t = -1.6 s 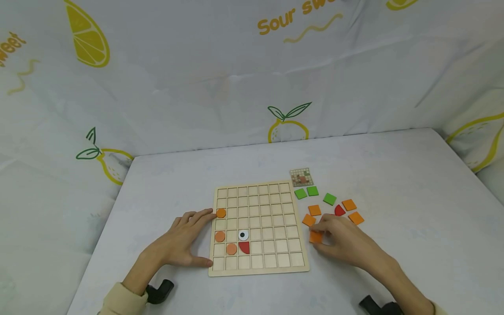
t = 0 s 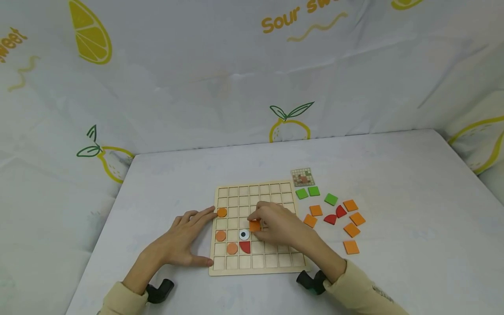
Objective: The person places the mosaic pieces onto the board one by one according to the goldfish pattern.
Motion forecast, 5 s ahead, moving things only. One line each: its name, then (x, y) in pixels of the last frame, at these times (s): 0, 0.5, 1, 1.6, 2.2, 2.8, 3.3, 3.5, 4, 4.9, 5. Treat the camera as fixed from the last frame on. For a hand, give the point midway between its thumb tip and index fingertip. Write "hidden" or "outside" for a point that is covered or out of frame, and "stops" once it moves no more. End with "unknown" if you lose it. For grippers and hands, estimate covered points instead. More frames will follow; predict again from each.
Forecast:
orange square tile: (255, 226) (246, 224) stops
right hand: (258, 228) (247, 226) (246, 224) (247, 224) (267, 220) (314, 221) (329, 229) (330, 228) (334, 226) (331, 229) (330, 227)

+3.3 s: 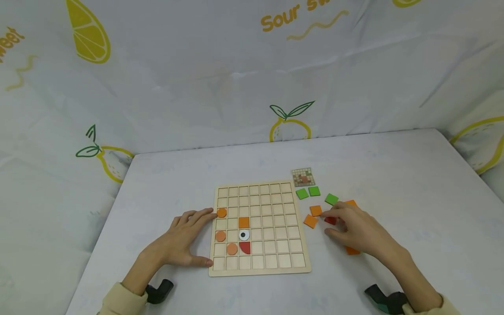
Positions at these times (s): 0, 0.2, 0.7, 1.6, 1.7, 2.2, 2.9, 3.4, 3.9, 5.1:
red quarter-circle tile: (331, 220) (331, 220) (331, 220) (327, 223) (326, 222) (317, 218) (291, 217) (269, 214) (251, 216) (244, 211)
right hand: (330, 229) (331, 228) (334, 227) (332, 229) (330, 228) (321, 221) (297, 219) (274, 218) (256, 220) (250, 214)

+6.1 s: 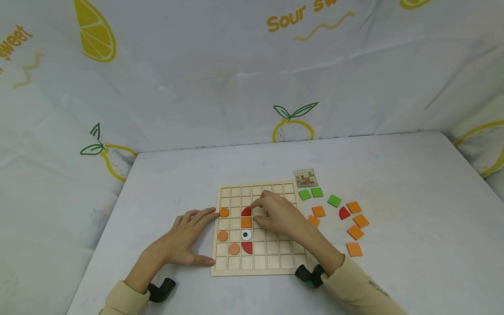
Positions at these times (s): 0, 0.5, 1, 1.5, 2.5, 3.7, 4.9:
orange square tile: (314, 220) (314, 220) (314, 220) (314, 220) (314, 223) (299, 219) (266, 212)
right hand: (259, 215) (288, 219) (309, 221) (319, 222) (319, 227) (303, 221) (271, 215)

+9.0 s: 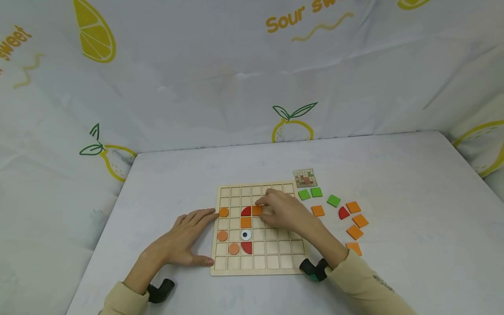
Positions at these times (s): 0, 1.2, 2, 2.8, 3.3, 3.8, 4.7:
orange square tile: (354, 249) (354, 249) (354, 249) (349, 245) (335, 241) (300, 233) (258, 231)
right hand: (265, 213) (340, 233) (355, 253) (347, 251) (335, 245) (300, 237) (259, 236)

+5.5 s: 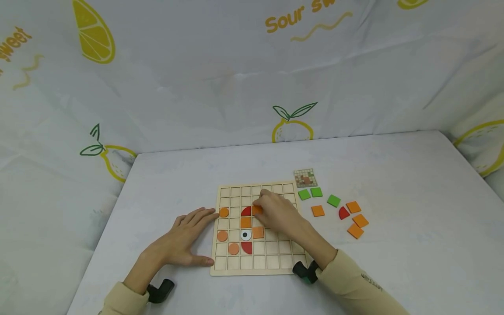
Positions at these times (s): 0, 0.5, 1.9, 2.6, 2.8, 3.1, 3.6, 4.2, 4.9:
orange square tile: (257, 210) (257, 210) (258, 219) stops
right hand: (259, 213) (261, 215) (263, 222) (262, 224) (262, 225) (267, 224) (312, 216) (322, 215) (318, 214)

